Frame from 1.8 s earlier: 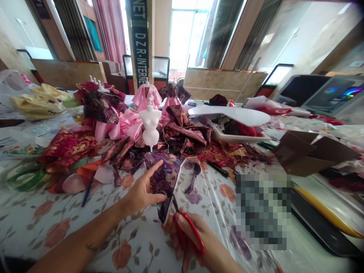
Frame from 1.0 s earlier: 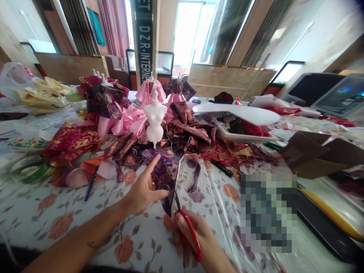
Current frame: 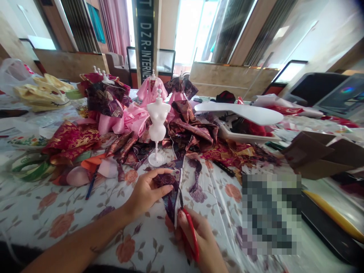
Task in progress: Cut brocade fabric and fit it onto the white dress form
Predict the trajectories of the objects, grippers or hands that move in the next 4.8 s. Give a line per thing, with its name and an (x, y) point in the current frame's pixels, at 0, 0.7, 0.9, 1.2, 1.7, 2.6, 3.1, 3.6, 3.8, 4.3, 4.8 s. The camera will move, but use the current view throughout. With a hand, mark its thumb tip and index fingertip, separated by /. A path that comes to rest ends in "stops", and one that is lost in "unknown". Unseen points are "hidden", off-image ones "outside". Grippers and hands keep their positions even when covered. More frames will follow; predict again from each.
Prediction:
left hand: (174, 186)/(172, 171) (176, 190)/(173, 168) (176, 190)/(172, 169) (176, 190)/(172, 169) (176, 193)/(172, 168) (178, 197)/(174, 168) (174, 186)/(170, 166) (175, 192)/(172, 167) (175, 192)/(172, 167) (172, 184)/(170, 166) (175, 190)/(172, 169)

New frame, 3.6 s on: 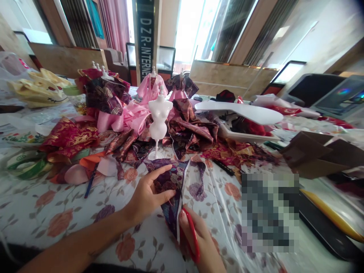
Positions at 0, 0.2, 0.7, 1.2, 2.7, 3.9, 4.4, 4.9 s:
left hand: (176, 191)/(172, 166) (176, 190)/(172, 165) (173, 183)/(170, 165) (175, 189)/(173, 167) (178, 194)/(175, 170) (174, 187)/(172, 168) stops
right hand: (177, 208)/(177, 228) (178, 208)/(179, 230) (179, 209)/(181, 231) (176, 209)/(176, 227) (179, 207)/(179, 229) (178, 205)/(174, 236) (177, 203)/(176, 230) (179, 205)/(172, 226)

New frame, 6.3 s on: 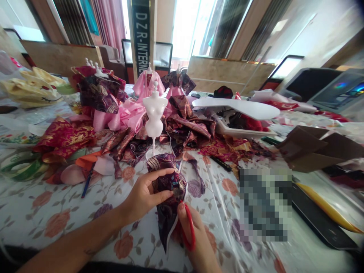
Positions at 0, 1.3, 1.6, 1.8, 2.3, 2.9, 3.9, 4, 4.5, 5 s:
purple brocade fabric piece: (170, 190) (167, 197) (166, 197) (166, 198) (165, 200) (167, 197) (164, 200) (164, 200) (164, 202) (163, 205)

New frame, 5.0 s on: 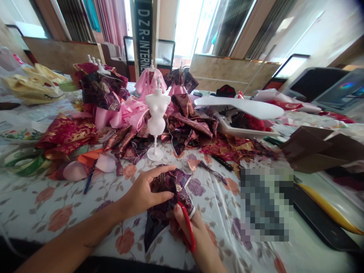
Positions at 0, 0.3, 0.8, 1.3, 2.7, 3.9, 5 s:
purple brocade fabric piece: (164, 202) (164, 202) (164, 198) (161, 200) (159, 208) (157, 211) (155, 213)
left hand: (173, 194)/(175, 166) (173, 195)/(176, 167) (172, 181)/(165, 155) (172, 182)/(173, 181) (172, 187)/(174, 188) stops

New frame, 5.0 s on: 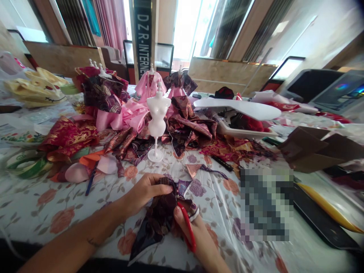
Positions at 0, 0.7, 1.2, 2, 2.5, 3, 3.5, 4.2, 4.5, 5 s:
red-handled scissors: (183, 215) (183, 215) (184, 217) (208, 157) (195, 176) (194, 175) (201, 176) (216, 167) (211, 171) (213, 177)
purple brocade fabric piece: (157, 213) (156, 214) (156, 216) (161, 193) (162, 182) (169, 183) (172, 185) (179, 190) (179, 198) (186, 212)
small brocade offcut: (187, 198) (188, 199) (188, 200) (194, 171) (213, 165) stops
left hand: (173, 189)/(173, 191) (172, 184)/(169, 187) (173, 189)/(169, 190) (157, 162)/(156, 160) (148, 156)/(150, 153) (146, 159)/(146, 154) (161, 178)/(160, 178) (187, 169)/(186, 172) (190, 178)/(187, 182) (204, 197)/(204, 187)
right hand: (173, 202)/(175, 217) (175, 201)/(175, 216) (174, 203)/(177, 220) (200, 149)/(203, 157) (180, 180)/(186, 175) (182, 182)/(189, 178) (187, 184)/(194, 179) (201, 166)/(204, 169) (196, 172)/(202, 172) (200, 180)/(204, 176)

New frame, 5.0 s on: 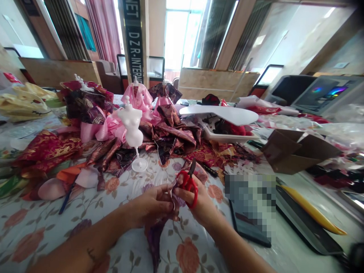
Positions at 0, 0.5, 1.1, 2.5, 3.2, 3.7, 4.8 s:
red-handled scissors: (188, 185) (179, 193) (169, 207) stops
purple brocade fabric piece: (158, 225) (147, 197) (147, 204) (148, 203) (148, 206) (149, 206) (147, 212)
left hand: (174, 208)/(180, 196) (157, 176)/(157, 173) (161, 182)/(160, 178) (159, 181)/(158, 180) (161, 183)/(158, 184) (157, 179)/(158, 181) (157, 178)/(158, 180)
right hand: (174, 190)/(180, 184) (172, 184)/(168, 200) (160, 205)/(164, 215) (157, 199)/(161, 214) (159, 202)/(163, 217) (158, 201)/(163, 214) (158, 198)/(168, 213)

